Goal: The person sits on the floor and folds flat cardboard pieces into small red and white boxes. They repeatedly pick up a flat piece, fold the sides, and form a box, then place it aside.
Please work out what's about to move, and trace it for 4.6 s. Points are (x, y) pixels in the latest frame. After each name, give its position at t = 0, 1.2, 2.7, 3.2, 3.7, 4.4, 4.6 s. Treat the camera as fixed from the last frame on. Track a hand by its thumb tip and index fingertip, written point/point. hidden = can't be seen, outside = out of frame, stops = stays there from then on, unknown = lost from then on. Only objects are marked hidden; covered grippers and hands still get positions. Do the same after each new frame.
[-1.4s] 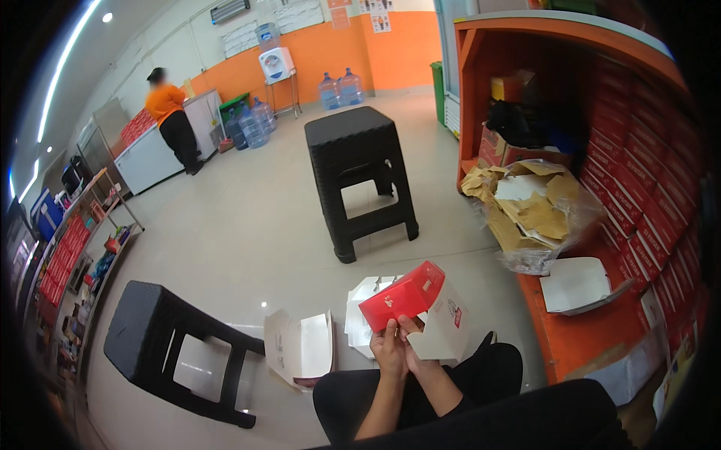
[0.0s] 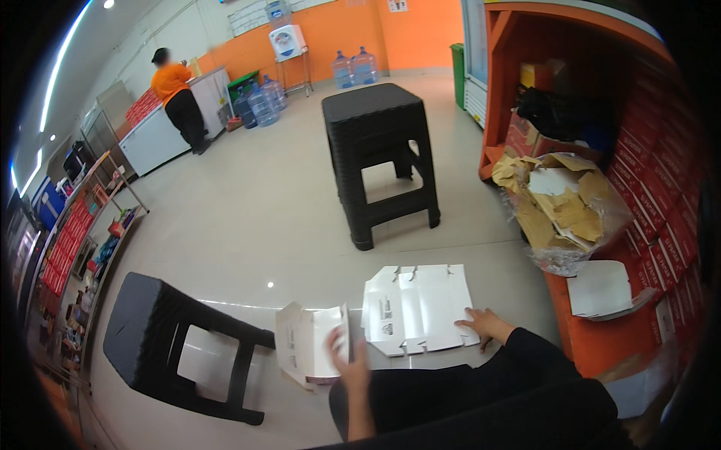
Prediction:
red and white cardboard box: (418, 307) (422, 291) (434, 282) (444, 299) (453, 289) (399, 302) (400, 315)
left hand: (362, 341)/(340, 332) (435, 313)/(427, 308) (445, 320)/(440, 319) (403, 271)/(432, 267) (405, 300)/(417, 301) (424, 331)/(433, 328) (431, 337)/(432, 333)
right hand: (484, 349)/(456, 323) (468, 291)/(469, 287) (466, 311)/(463, 307) (417, 389)/(398, 397) (478, 303)/(478, 293) (467, 305)/(466, 292) (458, 319)/(463, 312)

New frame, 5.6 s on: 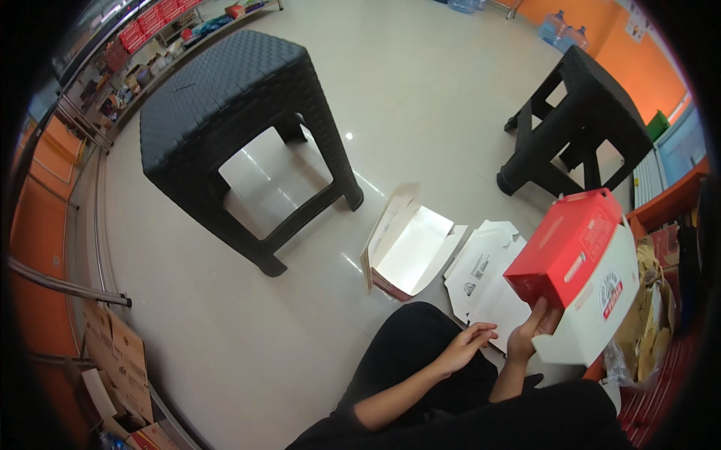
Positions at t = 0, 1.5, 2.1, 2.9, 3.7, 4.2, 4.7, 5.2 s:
red and white cardboard box: (575, 268) (542, 296) (541, 295) (444, 206) (415, 247) stops
red and white cardboard box: (484, 273) (484, 273) (484, 273) (484, 273) (496, 283) (493, 278) (518, 303) (557, 330)
left hand: (491, 336)/(500, 327) (478, 335)/(500, 343) (479, 336)/(501, 343) (365, 326)/(354, 298) (448, 292)/(424, 252) (485, 329)/(488, 322) (531, 319)/(521, 321) (553, 358)/(544, 357)
right hand: (543, 302)/(551, 286) (492, 320)/(503, 308) (482, 313)/(491, 300) (418, 261)/(417, 249) (504, 359)/(507, 316) (509, 331)/(514, 330) (570, 324)/(574, 320) (576, 364)/(583, 361)

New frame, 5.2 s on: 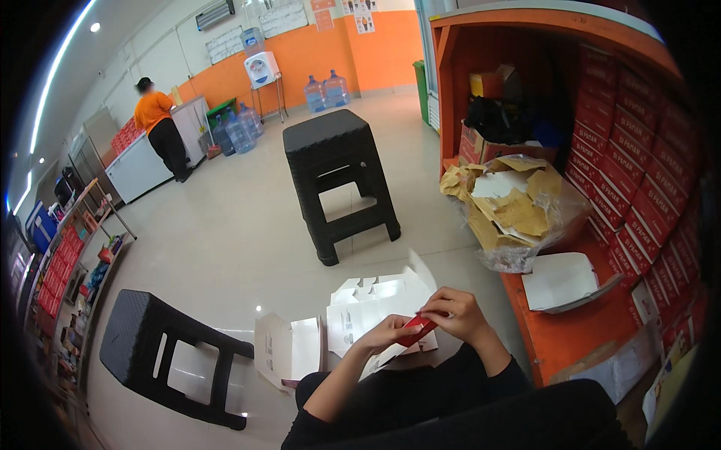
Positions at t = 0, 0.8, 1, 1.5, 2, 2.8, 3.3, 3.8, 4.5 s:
red and white cardboard box: (394, 313) (361, 296) (380, 298) (336, 310) (313, 310) (292, 320) (289, 350) stops
red and white cardboard box: (363, 289) (363, 289) (363, 289) (363, 289) (363, 289) (363, 289) (322, 310) (352, 287) (409, 280)
left hand: (419, 328)/(422, 331) (346, 306)/(358, 293) (342, 318)/(350, 315) (340, 334)/(340, 331) (351, 343)/(355, 338) (418, 353)/(417, 347) (413, 341)/(411, 337) (405, 339)/(400, 337) (400, 341)/(394, 334)
right hand: (426, 316)/(426, 309) (434, 344)/(408, 342) (420, 314)/(417, 307) (379, 315)/(382, 316) (367, 329)/(369, 331) (295, 352)/(297, 351) (332, 346)/(325, 334) (426, 344)/(422, 326) (421, 330)/(422, 324)

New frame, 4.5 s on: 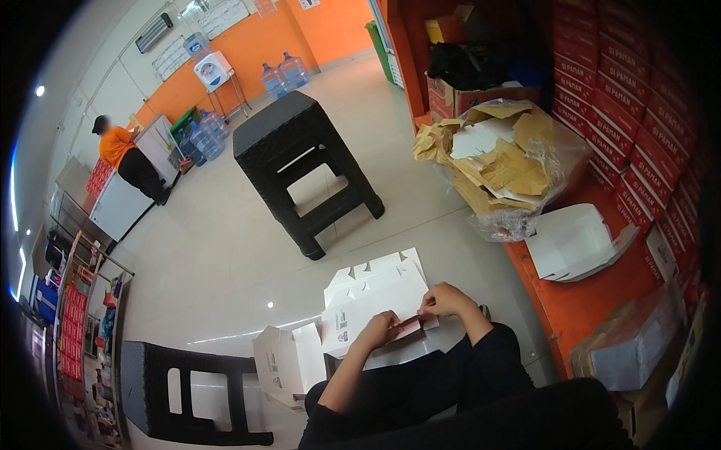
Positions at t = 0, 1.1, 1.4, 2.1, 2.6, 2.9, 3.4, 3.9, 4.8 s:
red and white cardboard box: (374, 306) (375, 306) (375, 307) (361, 296) (362, 294) (362, 291) (377, 296) (364, 283) (373, 289)
left hand: (403, 329)/(395, 323) (399, 338)/(397, 334) (396, 326)/(394, 326) (390, 321)/(391, 313) (402, 310)/(400, 296) (395, 309)/(395, 298) (382, 294)/(377, 288) (376, 286)/(377, 286) (364, 290)/(364, 291)
right hand: (422, 315)/(423, 308) (433, 323)/(427, 298) (437, 321)/(439, 305) (415, 289)/(411, 277) (402, 304)/(403, 291) (401, 305)/(399, 291) (422, 291)/(427, 273) (419, 290)/(428, 266) (427, 287)/(439, 265)

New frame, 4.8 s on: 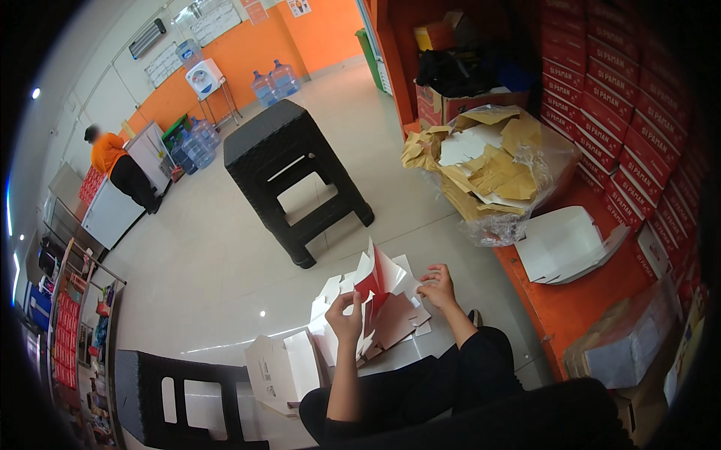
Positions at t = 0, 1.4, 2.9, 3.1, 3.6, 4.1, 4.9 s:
red and white cardboard box: (363, 290) (355, 297) (239, 327) (225, 359) (288, 353) (305, 372) (271, 352)
left hand: (355, 293)/(355, 294) (371, 319)/(370, 316) (288, 347)/(293, 321) (294, 366)/(292, 349) (310, 368)/(308, 363) (320, 370)/(312, 363) (299, 376)/(302, 363)
right hand: (418, 289)/(429, 267) (384, 308)/(377, 300) (358, 348)/(348, 342) (358, 349)/(363, 333) (354, 333)/(357, 323) (344, 365)/(355, 362) (283, 349)/(284, 341)

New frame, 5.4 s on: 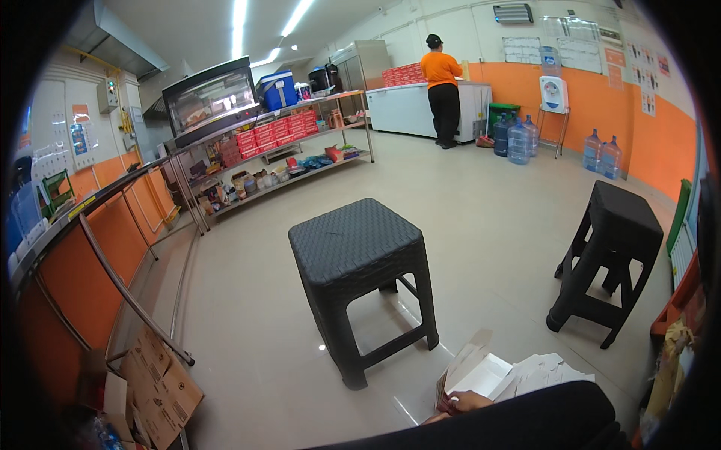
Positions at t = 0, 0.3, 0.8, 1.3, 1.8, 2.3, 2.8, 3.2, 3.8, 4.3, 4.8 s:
red and white cardboard box: (546, 375) (546, 375) (546, 375) (548, 397) (564, 401) (560, 402) (566, 402) (574, 386) (587, 384) (592, 362) (561, 372)
left hand: (444, 415)/(451, 419) (450, 414)/(458, 417) (542, 434)/(545, 425) (533, 434)/(533, 431) (546, 422)/(546, 421) (564, 418)/(564, 413) (568, 414)/(562, 417) (565, 422)/(559, 422) (580, 374)/(593, 381) (564, 382)/(563, 372) (546, 386)/(540, 375)
right hand: (446, 401)/(446, 398) (467, 397)/(467, 389) (555, 445)/(571, 436) (565, 433)/(573, 426) (582, 417)/(586, 413) (606, 412)/(613, 405) (594, 413)/(600, 408) (584, 418)/(588, 415) outside (592, 404)/(591, 404) (571, 397)/(572, 401)

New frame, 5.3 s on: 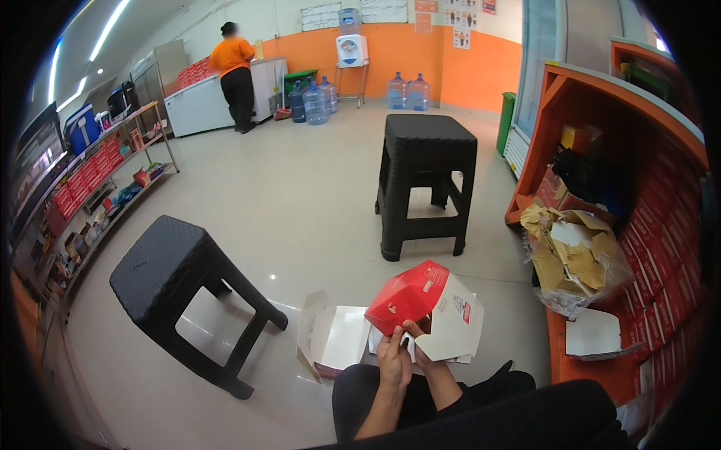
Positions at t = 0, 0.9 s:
red and white cardboard box: (426, 306) (330, 338)
left hand: (392, 328)/(396, 319) (328, 386)/(337, 383)
right hand: (401, 319)/(408, 306) (354, 358)/(350, 346)

